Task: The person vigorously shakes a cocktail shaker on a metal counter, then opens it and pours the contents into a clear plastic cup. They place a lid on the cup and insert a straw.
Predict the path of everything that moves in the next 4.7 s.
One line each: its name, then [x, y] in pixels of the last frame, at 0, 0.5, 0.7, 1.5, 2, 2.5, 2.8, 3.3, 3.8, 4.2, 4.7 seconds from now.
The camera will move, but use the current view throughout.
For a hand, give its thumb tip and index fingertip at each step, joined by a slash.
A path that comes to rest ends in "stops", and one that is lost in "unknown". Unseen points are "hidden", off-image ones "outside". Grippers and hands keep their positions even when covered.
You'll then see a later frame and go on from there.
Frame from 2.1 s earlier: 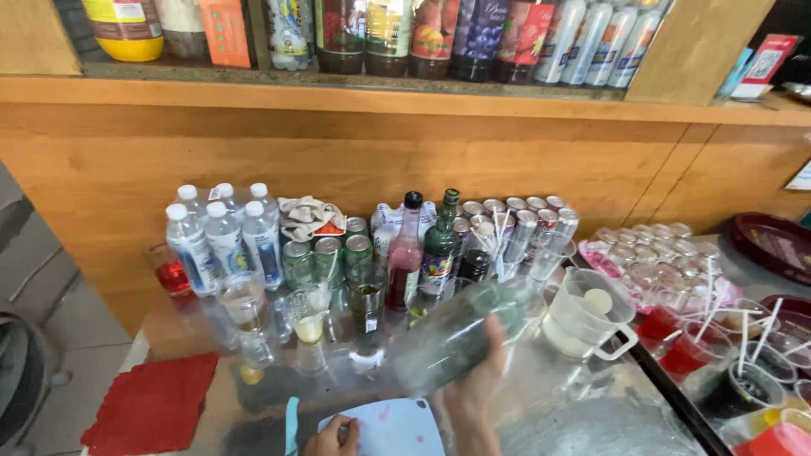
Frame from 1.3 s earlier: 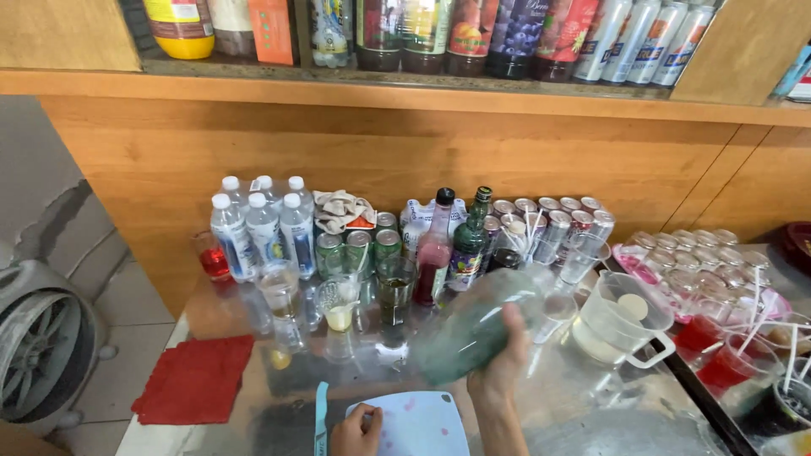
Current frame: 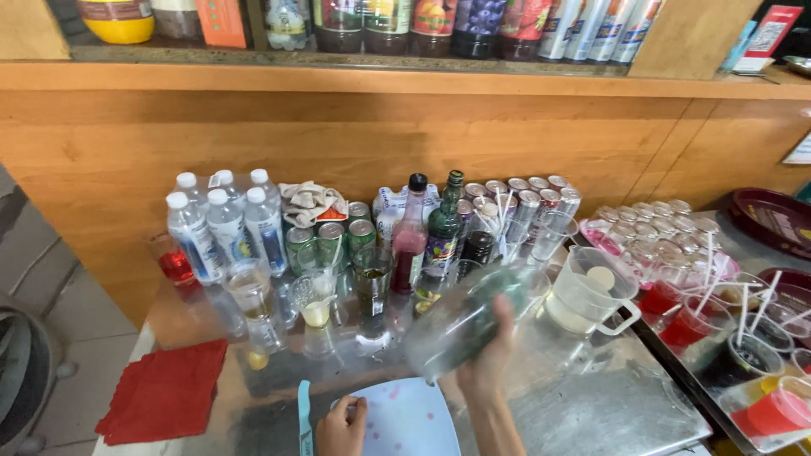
clear plastic cocktail shaker: [469, 319] [416, 371] [449, 340] [450, 332] [479, 325] [475, 334] [448, 348] [458, 336] [441, 349] [438, 332] [388, 348]
left hand: [365, 397]/[366, 413] [363, 392]/[362, 410] [365, 395]/[367, 412] [365, 397]/[366, 412] [364, 396]/[365, 410] [366, 398]/[366, 412] [364, 396]/[365, 410] [364, 397]/[364, 411] [364, 397]/[365, 412] [363, 394]/[363, 409] [354, 417]/[349, 417]
right hand: [498, 299]/[486, 287] [417, 364]/[460, 315] [466, 324]/[478, 304] [475, 312]/[472, 307] [507, 303]/[498, 294] [498, 316]/[487, 305] [468, 328]/[487, 308] [492, 310]/[471, 297] [460, 329]/[461, 311] [453, 313]/[448, 301] [387, 330]/[424, 289]

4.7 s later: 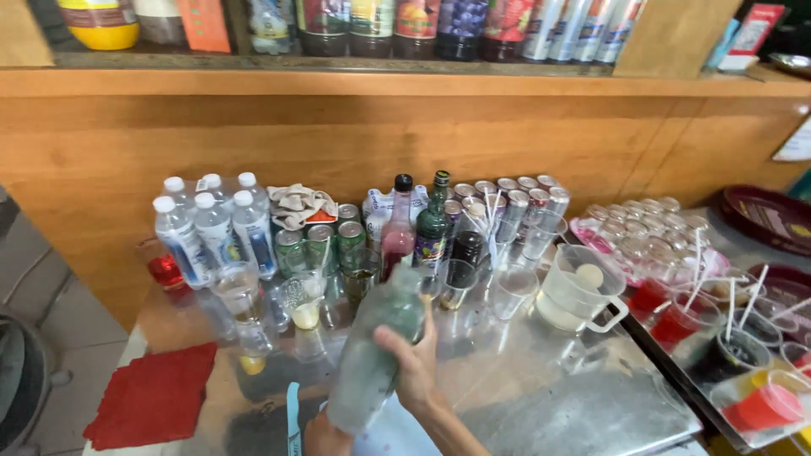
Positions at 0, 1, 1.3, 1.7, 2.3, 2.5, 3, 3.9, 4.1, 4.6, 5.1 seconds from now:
clear plastic cocktail shaker: [379, 351] [424, 360] [414, 380] [409, 382] [442, 346] [408, 373] [405, 377] [422, 367] [463, 328] [436, 349] [423, 373]
left hand: [350, 422]/[345, 422] [359, 399]/[362, 418] stops
right hand: [377, 332]/[416, 292] [432, 341]/[453, 315] [417, 358]/[462, 324] [412, 364]/[457, 321] [468, 328]/[470, 315] [423, 347]/[446, 327] [396, 371]/[429, 320] [424, 351]/[468, 317] [494, 308]/[471, 296] [458, 324]/[457, 315] [431, 348]/[461, 319]

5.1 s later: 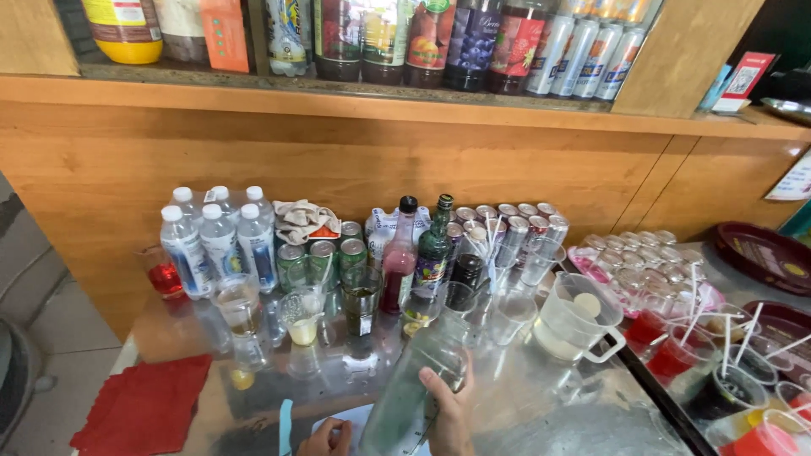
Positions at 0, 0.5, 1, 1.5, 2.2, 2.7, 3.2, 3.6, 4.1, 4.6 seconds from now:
clear plastic cocktail shaker: [414, 394] [431, 366] [468, 343] [465, 337] [448, 344] [469, 350] [442, 354] [435, 362] [440, 374] [460, 361]
right hand: [423, 368]/[454, 340] [442, 347]/[480, 322] [497, 324]/[479, 312] [493, 318]/[478, 306] [469, 326]/[464, 314] [501, 331]/[486, 317] [463, 335]/[455, 331] [451, 347]/[457, 336] [443, 368]/[479, 331] [483, 344]/[482, 328]

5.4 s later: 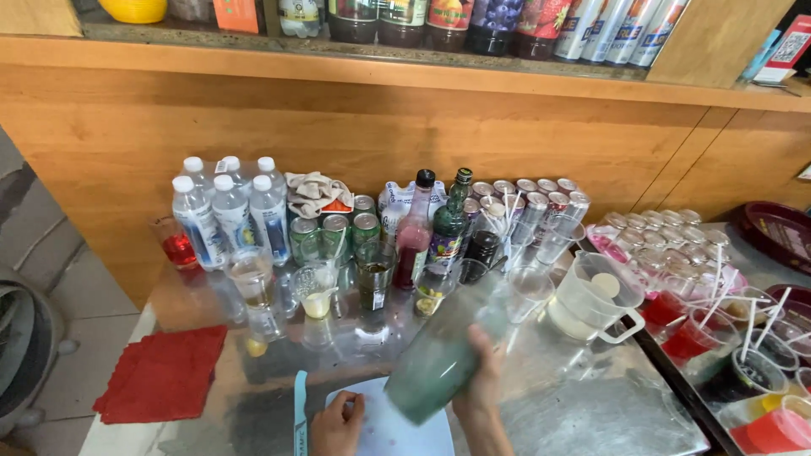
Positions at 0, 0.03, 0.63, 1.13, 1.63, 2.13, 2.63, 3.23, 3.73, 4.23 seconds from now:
clear plastic cocktail shaker: [447, 351] [461, 345] [428, 355] [413, 372] [447, 322] [484, 310] [432, 328] [477, 328] [486, 328] [459, 351]
left hand: [361, 395]/[363, 408] [361, 396]/[362, 408] [361, 396]/[361, 406] [363, 391]/[362, 408] [361, 393]/[360, 409] [360, 396]/[360, 411] [359, 395]/[360, 407] [363, 395]/[363, 410] [366, 397]/[363, 415] [373, 354]/[360, 311]
right hand: [474, 333]/[479, 314] [489, 325]/[481, 308] [450, 332]/[463, 327] [425, 351]/[455, 318] [470, 299]/[490, 283] [513, 291]/[510, 277] [448, 308]/[470, 289] [500, 310]/[498, 303] [518, 311]/[514, 297] [451, 324]/[472, 292]

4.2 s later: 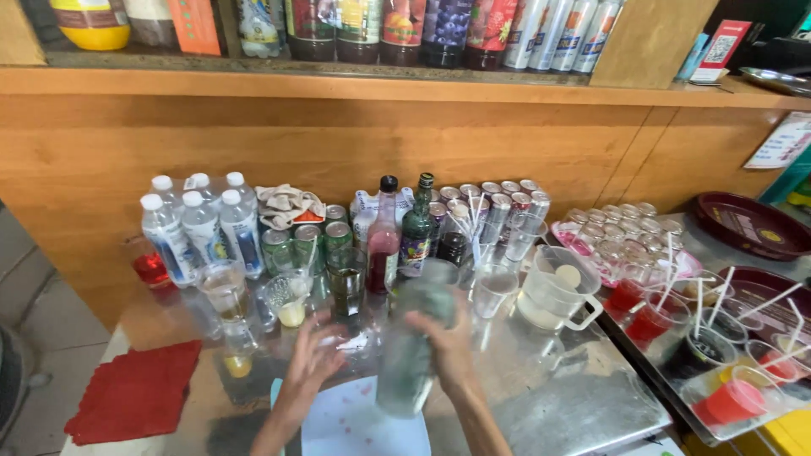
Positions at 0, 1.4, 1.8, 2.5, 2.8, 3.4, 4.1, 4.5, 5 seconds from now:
clear plastic cocktail shaker: [417, 341] [224, 279] [232, 307] [275, 334] [294, 341] [260, 319] [301, 334] [289, 334] [303, 338]
left hand: [339, 352]/[326, 313] [205, 268]/[189, 251] [210, 293]/[209, 276] [274, 318]/[238, 285] [302, 330]/[260, 292] [248, 307]/[215, 285] [304, 313]/[273, 284] [288, 318]/[250, 295] [305, 319]/[251, 299]
right hand: [407, 315]/[429, 285] [380, 401]/[382, 399] stops

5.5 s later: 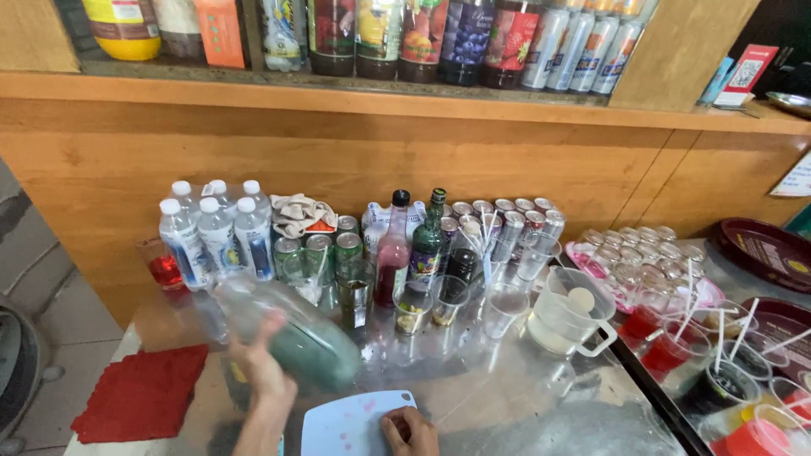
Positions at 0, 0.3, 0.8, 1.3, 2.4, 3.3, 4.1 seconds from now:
clear plastic cocktail shaker: [289, 333] [316, 346] [312, 346] [268, 329] [313, 353] [272, 335] [289, 332]
left hand: [281, 319]/[263, 309] [315, 324]/[278, 299] [322, 332]/[286, 301] [256, 316]/[241, 311] [317, 339]/[287, 300] [262, 321]/[239, 305] [271, 314]/[258, 300]

